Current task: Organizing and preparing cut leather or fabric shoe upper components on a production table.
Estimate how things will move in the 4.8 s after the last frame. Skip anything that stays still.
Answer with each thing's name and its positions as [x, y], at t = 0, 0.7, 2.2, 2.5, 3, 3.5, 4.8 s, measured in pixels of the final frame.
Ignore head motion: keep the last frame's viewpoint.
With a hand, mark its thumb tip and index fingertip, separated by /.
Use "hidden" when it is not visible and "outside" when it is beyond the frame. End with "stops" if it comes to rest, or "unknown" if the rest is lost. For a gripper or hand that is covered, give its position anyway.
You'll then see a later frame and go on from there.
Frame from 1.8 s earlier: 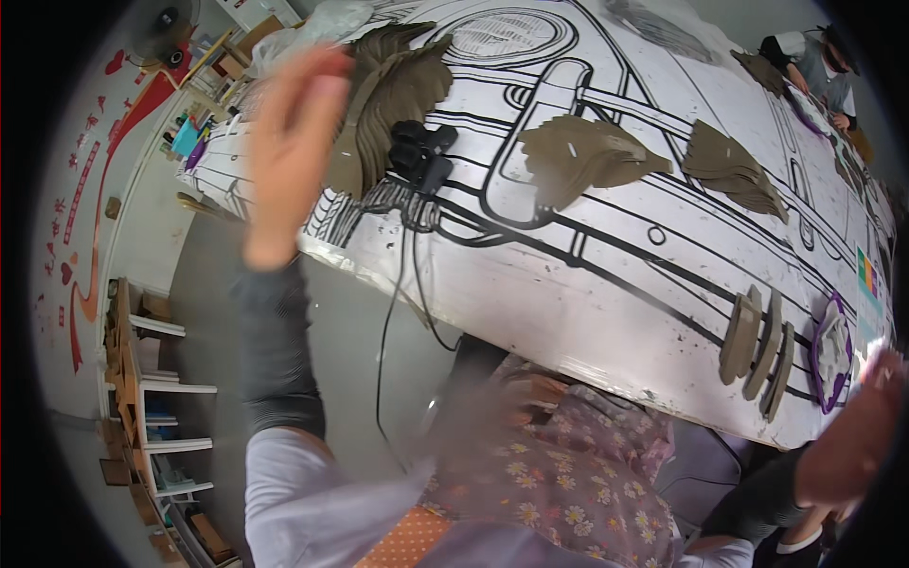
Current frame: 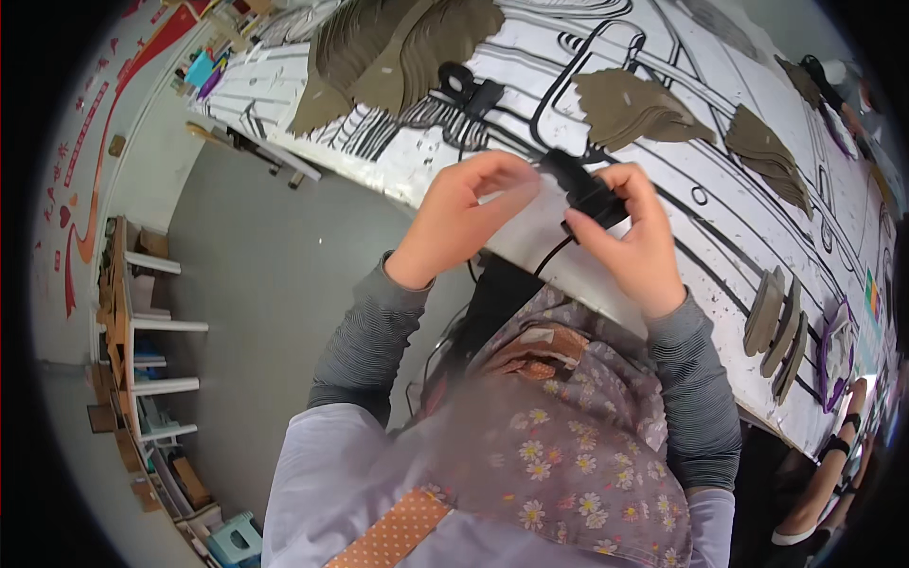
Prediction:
black device with strap: [589, 196] [388, 264] [435, 323] [400, 355] [438, 384] [406, 318] [430, 320]
left hand: [527, 196]/[534, 174] [329, 234]/[356, 200] [379, 135]/[369, 117] [385, 148]/[374, 141] [575, 296]/[578, 288] [317, 141]/[322, 141] [325, 93]/[327, 87]
right hand: [564, 224]/[587, 193] [400, 277]/[394, 256] [441, 341]/[436, 329] [413, 386]/[405, 370] [399, 322]/[385, 292] [417, 345]/[406, 298] [399, 312]/[402, 295]

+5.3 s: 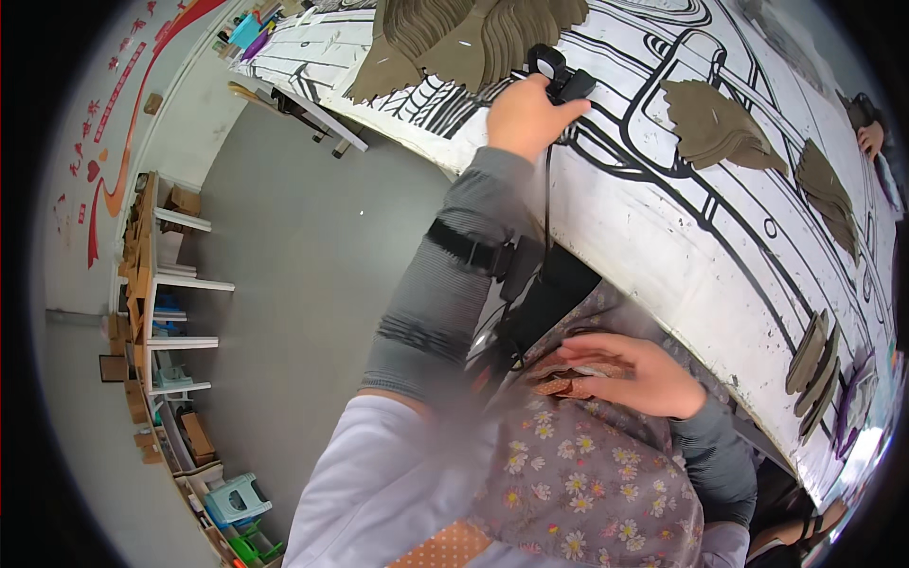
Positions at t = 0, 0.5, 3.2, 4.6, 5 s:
black device with strap: [565, 81] [602, 124] hidden [784, 425] [761, 408]
left hand: [581, 100]/[543, 87] [555, 159]/[566, 103] unknown
right hand: [584, 382]/[568, 344] [584, 87]/[570, 65] unknown

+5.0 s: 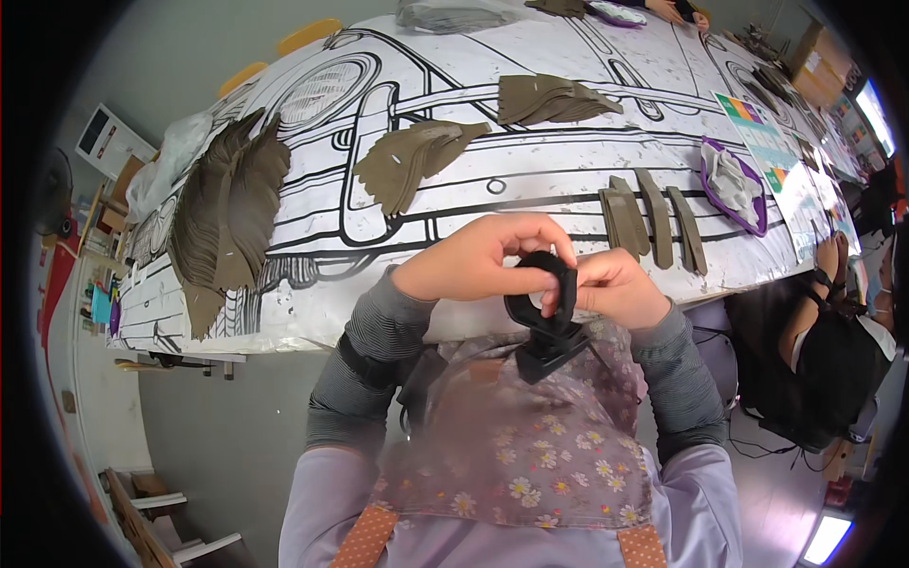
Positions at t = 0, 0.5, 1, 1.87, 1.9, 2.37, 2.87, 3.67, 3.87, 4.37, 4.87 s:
black device with strap: [550, 329] [511, 327] [542, 347] [566, 391] [561, 392] [585, 399] [548, 415] hidden hidden hidden hidden
left hand: [548, 284]/[569, 256] [559, 276]/[568, 267] [574, 286]/[589, 290] [562, 279]/[562, 274] [561, 261]/[557, 255] [591, 319]/[596, 307] [611, 313]/[615, 302] [410, 209]/[486, 179] [274, 189]/[309, 191] [393, 173]/[376, 96] [483, 244]/[501, 187]
right hand: [563, 303]/[543, 297] [520, 325]/[491, 338] [507, 316]/[470, 289] [495, 356]/[375, 415] [468, 356]/[377, 425] [395, 446]/[380, 435] [285, 274]/[293, 323] [444, 125]/[357, 143] [415, 233]/[370, 199] [370, 249]/[370, 156] [411, 215]/[424, 203]

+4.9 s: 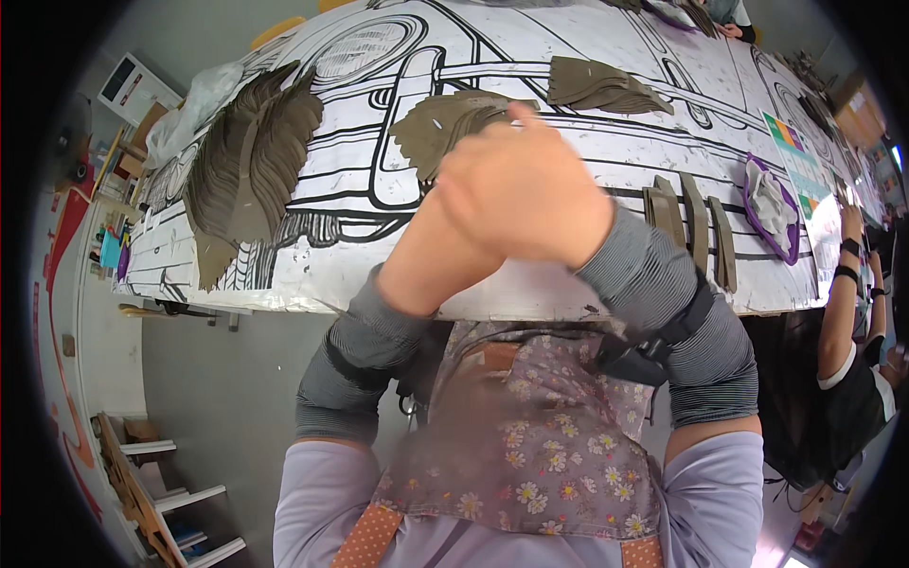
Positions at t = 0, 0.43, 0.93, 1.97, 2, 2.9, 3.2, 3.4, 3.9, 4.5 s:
stack of olive-brown shoe upper pieces: hidden hidden hidden [718, 1] [718, 1] [700, 22] [700, 25] [693, 14] [439, 71] [400, 152]
left hand: [527, 225]/[555, 168] [501, 128]/[475, 69] [623, 226]/[635, 208] [512, 219]/[522, 176] [494, 226]/[504, 178] [443, 305]/[432, 268] [444, 305]/[433, 270] [443, 294]/[437, 260] [362, 203]/[343, 172] [385, 151]/[365, 147]
right hand: [454, 183]/[467, 172] [488, 72]/[490, 46] outside [677, 32]/[656, 40] [704, 38]/[681, 45] [722, 25]/[714, 23] [713, 20]/[711, 22] outside [459, 51]/[433, 32] [421, 79]/[422, 68]

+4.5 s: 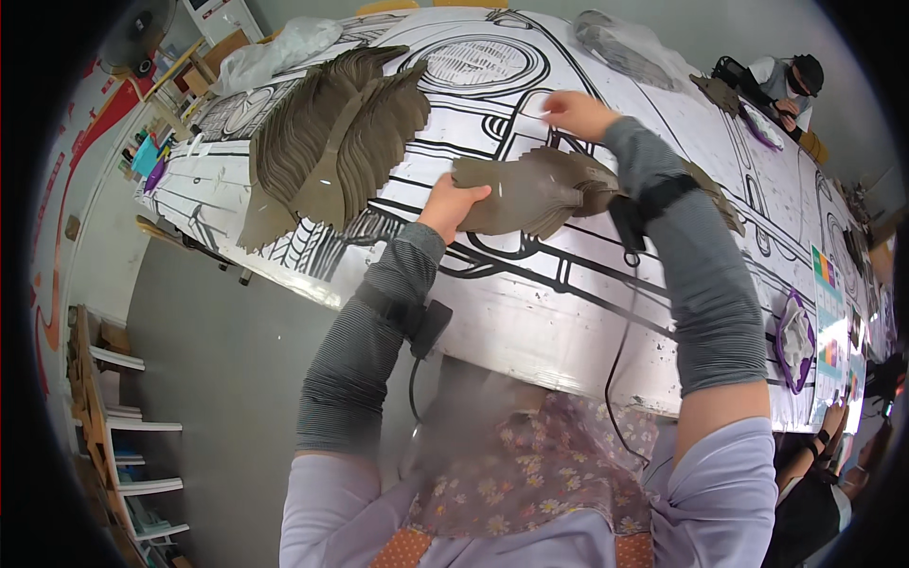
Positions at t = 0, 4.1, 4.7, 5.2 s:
stack of olive-brown shoe upper pieces: [511, 196] [521, 178] stops
left hand: [489, 185]/[464, 169] [387, 510]/[396, 516] [439, 341]/[433, 328] [434, 357]/[412, 342]
right hand: [545, 127]/[545, 114] [702, 557]/[695, 551] [649, 423]/[644, 428] [613, 420]/[631, 414]

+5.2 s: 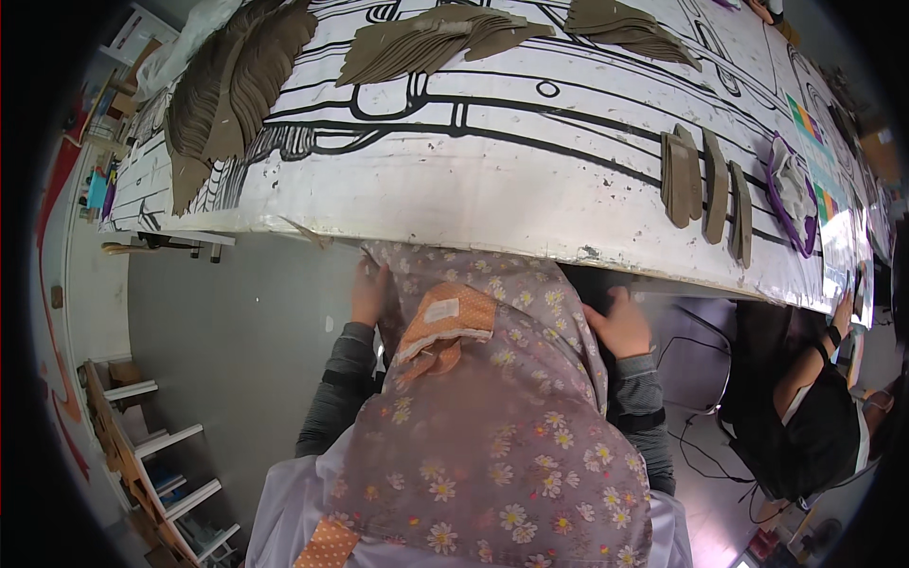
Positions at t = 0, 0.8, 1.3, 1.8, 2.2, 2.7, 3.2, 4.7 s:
left hand: [385, 266]/[363, 257] [390, 301]/[386, 292] [426, 282]/[421, 269] [387, 286]/[389, 273] [348, 177]/[367, 152] [391, 55]/[389, 36] [390, 58]/[390, 43] [286, 68]/[288, 48]
right hand: [591, 302]/[613, 294] [627, 333]/[627, 329] [617, 280]/[618, 278] [615, 338]/[618, 331] [688, 326]/[678, 308] [651, 240]/[649, 229] [606, 255]/[604, 242] [645, 223]/[647, 214]

